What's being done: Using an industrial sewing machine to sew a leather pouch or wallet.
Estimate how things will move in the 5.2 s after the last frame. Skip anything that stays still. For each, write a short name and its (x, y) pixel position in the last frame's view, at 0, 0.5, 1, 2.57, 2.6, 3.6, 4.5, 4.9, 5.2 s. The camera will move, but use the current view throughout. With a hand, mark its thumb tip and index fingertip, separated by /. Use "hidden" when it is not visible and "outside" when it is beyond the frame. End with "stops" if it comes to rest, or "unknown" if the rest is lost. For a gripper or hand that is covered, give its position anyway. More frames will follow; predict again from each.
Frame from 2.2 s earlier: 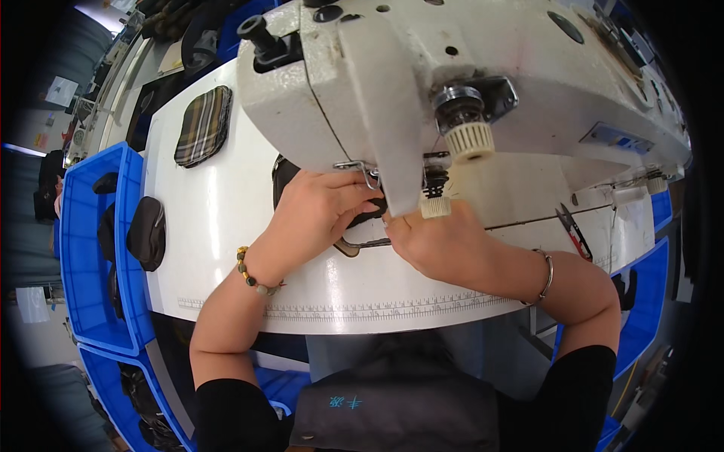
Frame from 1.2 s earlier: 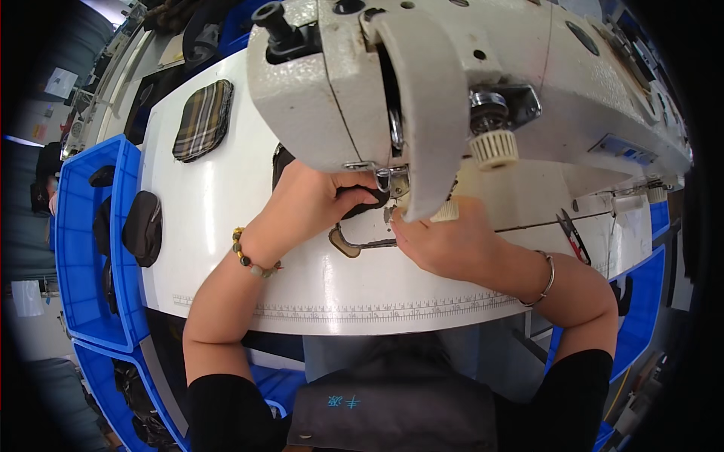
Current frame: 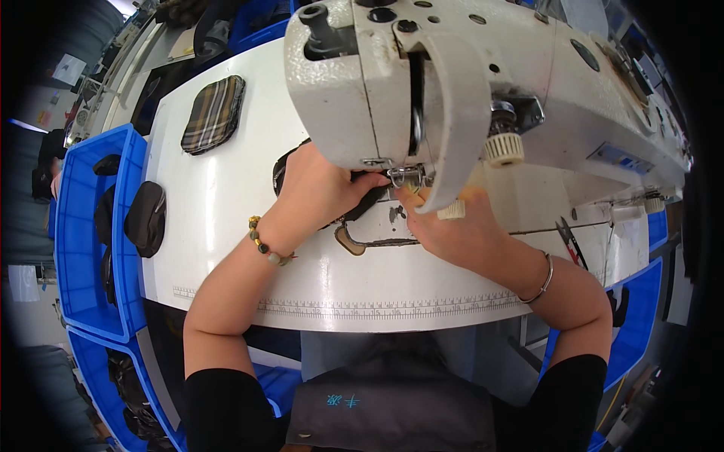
dark leather zipper pouch: (328, 184) (342, 227) (346, 234) (342, 216) (342, 216) (341, 185) (329, 174) (344, 192) (335, 183)
left hand: (376, 182)/(374, 164) (375, 183)/(367, 169) (374, 185)/(360, 178) (356, 251)/(384, 229) (357, 252)/(385, 229) (362, 220)/(381, 205) (365, 198)/(378, 185) (341, 179)/(345, 171) (371, 220)/(391, 209)
right hand: (421, 216)/(405, 197) (417, 228)/(398, 212) (412, 238)/(415, 237) (410, 266)/(410, 255) (411, 266)/(411, 256) (415, 240)/(419, 239) (424, 222)/(431, 224) (418, 226)/(422, 224) (414, 224)/(418, 223)

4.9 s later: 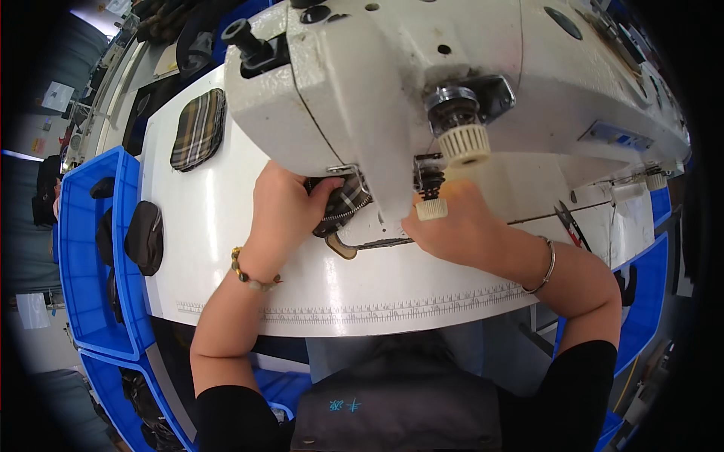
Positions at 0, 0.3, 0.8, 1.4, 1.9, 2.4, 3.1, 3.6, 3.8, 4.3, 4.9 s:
dark leather zipper pouch: (334, 194) (323, 186) (321, 180) (318, 189) (312, 193) (320, 193) (318, 196) (321, 206) (322, 206) (317, 197) (319, 190)
left hand: (331, 181)/(334, 173) (362, 222)/(381, 209) (338, 215)/(347, 185) (342, 217)/(367, 189) (354, 226)/(373, 194) (353, 225)/(372, 199) (353, 211)/(366, 194) (375, 227)/(380, 210) (373, 225)/(378, 204) (328, 204)/(318, 185) (326, 226)/(338, 204)
right hand: (412, 223)/(416, 221) (409, 222)/(412, 220) (411, 220)/(414, 221) (399, 231)/(382, 214) (402, 235)/(395, 228) (399, 234)/(394, 231) (409, 228)/(410, 228) (404, 237)/(407, 235) (407, 230)/(409, 227) (409, 231)/(414, 230) (407, 228)/(409, 226)

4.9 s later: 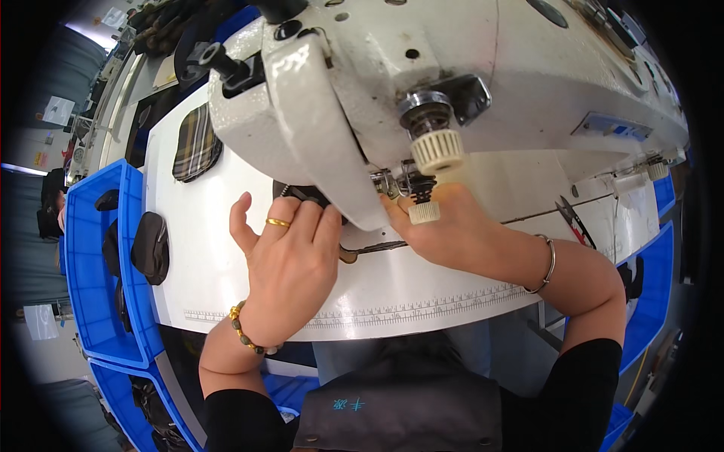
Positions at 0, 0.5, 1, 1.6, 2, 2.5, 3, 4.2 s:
dark leather zipper pouch: (317, 197) (326, 220) (328, 221) (330, 227) (339, 239) (344, 237) (352, 237) (342, 232)
left hand: (325, 232)/(335, 210) (367, 245)/(378, 234) (367, 249)/(383, 231) (365, 215)/(369, 199) (346, 206)/(344, 203) (364, 216)/(369, 199) (367, 217)/(373, 199) (345, 188)/(337, 163)
right hand: (406, 230)/(408, 228) (405, 262)/(402, 251) (402, 263)/(402, 254) (407, 226)/(410, 224) (411, 228)/(416, 228) (410, 231)/(413, 229) (414, 223)/(417, 221) (395, 244)/(403, 243)

